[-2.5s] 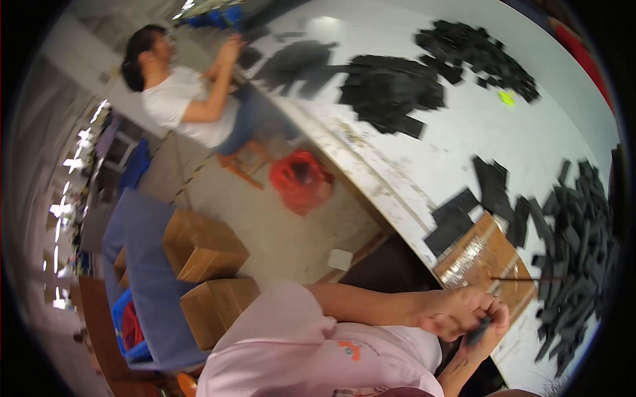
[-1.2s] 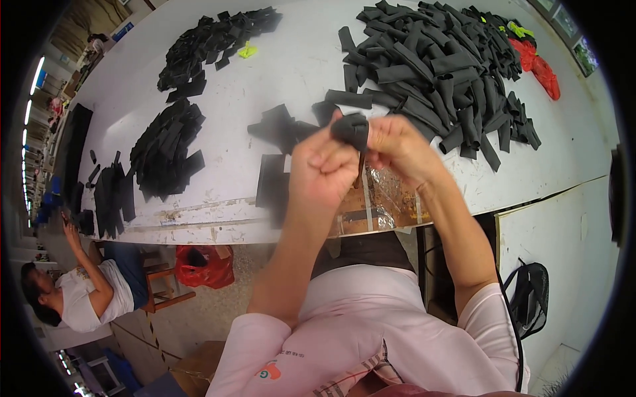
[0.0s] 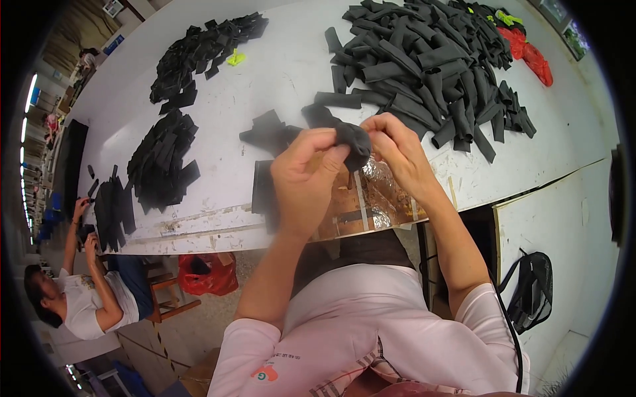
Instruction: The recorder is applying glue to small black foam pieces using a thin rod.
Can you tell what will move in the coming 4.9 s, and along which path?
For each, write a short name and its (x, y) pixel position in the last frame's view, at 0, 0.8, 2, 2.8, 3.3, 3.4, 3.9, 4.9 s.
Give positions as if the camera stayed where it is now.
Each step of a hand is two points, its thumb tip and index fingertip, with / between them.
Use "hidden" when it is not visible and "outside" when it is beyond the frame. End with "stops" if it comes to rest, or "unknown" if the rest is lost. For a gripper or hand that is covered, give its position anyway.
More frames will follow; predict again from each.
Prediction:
black fabric sleeve piece: (353, 144) (364, 144) (456, 43) hidden hidden hidden hidden hidden
black fabric sleeve piece: (265, 127) (265, 127) (267, 124) (315, 189) (313, 192) (313, 190) (282, 198) (296, 189)
left hand: (338, 152)/(340, 132) (363, 151)/(357, 153) (270, 128)/(255, 131) (286, 174)/(285, 165) (286, 219)/(292, 207) (287, 212)/(292, 204) (298, 218)/(295, 214) (298, 204)/(291, 194)
right hand: (364, 136)/(369, 143) (357, 170)/(368, 177) (432, 56)/(410, 64) (311, 189)/(309, 188) (316, 181)/(314, 191) (314, 182)/(313, 192) (310, 224)/(320, 217) (318, 192)/(317, 197)

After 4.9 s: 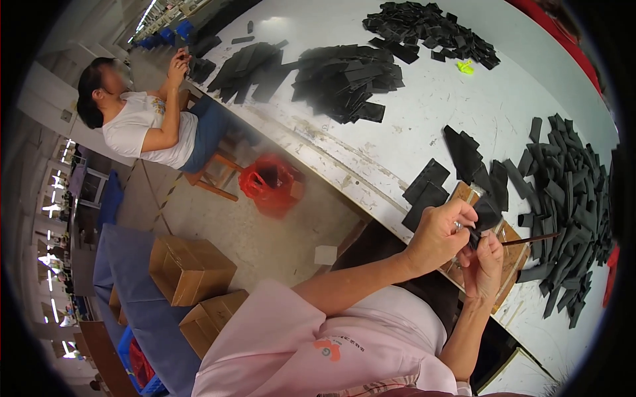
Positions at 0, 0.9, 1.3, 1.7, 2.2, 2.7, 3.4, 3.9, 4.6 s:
black fabric sleeve piece: (481, 220) (476, 226) (485, 286) (482, 333) (519, 230) (511, 230) (521, 227) (529, 239) (522, 226)
left hand: (465, 229)/(470, 219) (464, 229)/(463, 224) (471, 303)/(502, 294) (472, 326)/(490, 334) (513, 220)/(524, 217) (502, 224)/(507, 216) (520, 231)/(528, 226) (541, 232)/(544, 228) (527, 206)/(531, 208)
right hand: (487, 236)/(477, 237) (490, 215)/(480, 211) (476, 240)/(464, 229) (491, 290)/(483, 290) (527, 228)/(516, 245) (517, 225)/(505, 235) (508, 243)/(512, 241) (515, 242)/(514, 240) (509, 237)/(506, 242)

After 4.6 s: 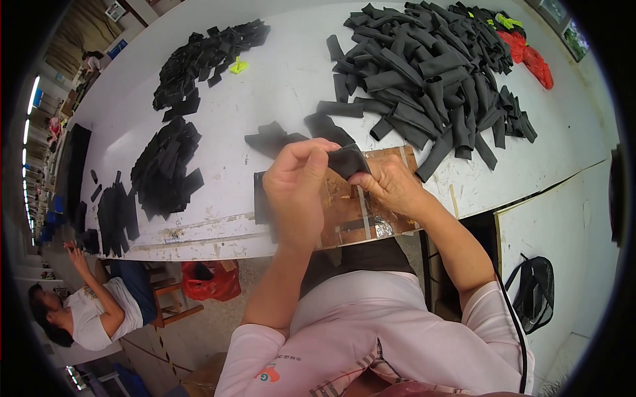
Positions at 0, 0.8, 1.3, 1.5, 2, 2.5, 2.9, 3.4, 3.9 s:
black fabric sleeve piece: (347, 161) (341, 159) (350, 163) (355, 138) hidden hidden hidden hidden hidden
black fabric sleeve piece: (264, 145) (264, 145) (264, 145) (264, 145) (264, 145) (247, 157) (245, 203) (276, 229) (296, 249)
left hand: (317, 152)/(327, 147) (314, 136)/(314, 135) (341, 152)/(338, 153) (301, 144)/(306, 141) (252, 147)/(252, 146) (229, 161)/(228, 163) (248, 177)/(246, 177) (237, 199)/(262, 190) (280, 232)/(291, 228)
right hand: (351, 178)/(360, 179) (395, 225)/(402, 215) (352, 180)/(364, 173) (361, 170)/(383, 168) (378, 194)/(374, 203) (325, 223)/(333, 228) (267, 196)/(269, 179) (298, 212)/(306, 221) (322, 229)/(328, 234)

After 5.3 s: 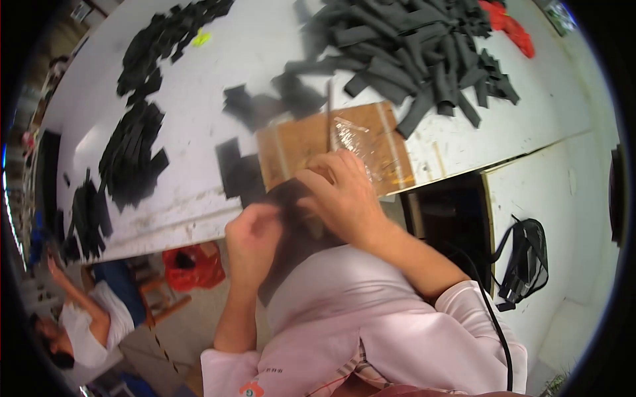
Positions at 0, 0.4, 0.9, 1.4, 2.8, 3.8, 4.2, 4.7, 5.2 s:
black fabric sleeve piece: (288, 198) (299, 179) (286, 170) (285, 230) (305, 96) (335, 95) (308, 79) (337, 94) (345, 90)
left hand: (281, 226)/(284, 218) (285, 213)/(284, 208) (281, 201)/(277, 194) (297, 249)/(302, 199) (280, 93)/(300, 60) (315, 106)/(307, 80) (287, 115)/(287, 98) (344, 113)/(343, 104) (343, 110)/(347, 88)
right hand: (307, 201)/(307, 179) (305, 215)/(306, 208) (304, 201)/(304, 206) (308, 207)/(313, 216) (354, 65)/(363, 97) (332, 98)/(331, 116) (335, 128)/(346, 115) (338, 133)/(344, 133) (340, 134)/(342, 129)

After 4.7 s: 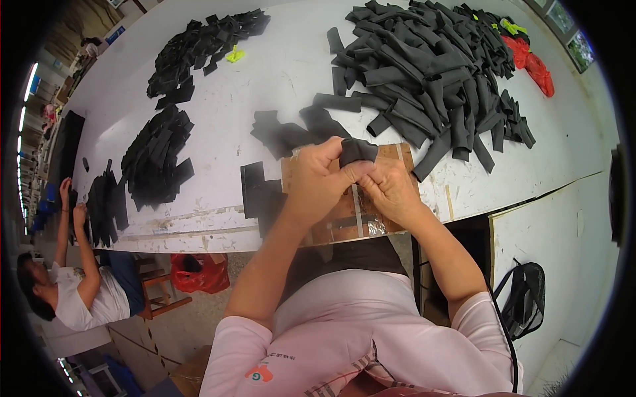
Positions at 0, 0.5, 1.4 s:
black fabric sleeve piece: (358, 153) (364, 157) (336, 157)
left hand: (363, 159)/(362, 150) (361, 160)/(367, 140) (303, 146)/(313, 134)
right hand: (355, 175)/(360, 174) (357, 175)/(359, 171) (352, 176)/(349, 166)

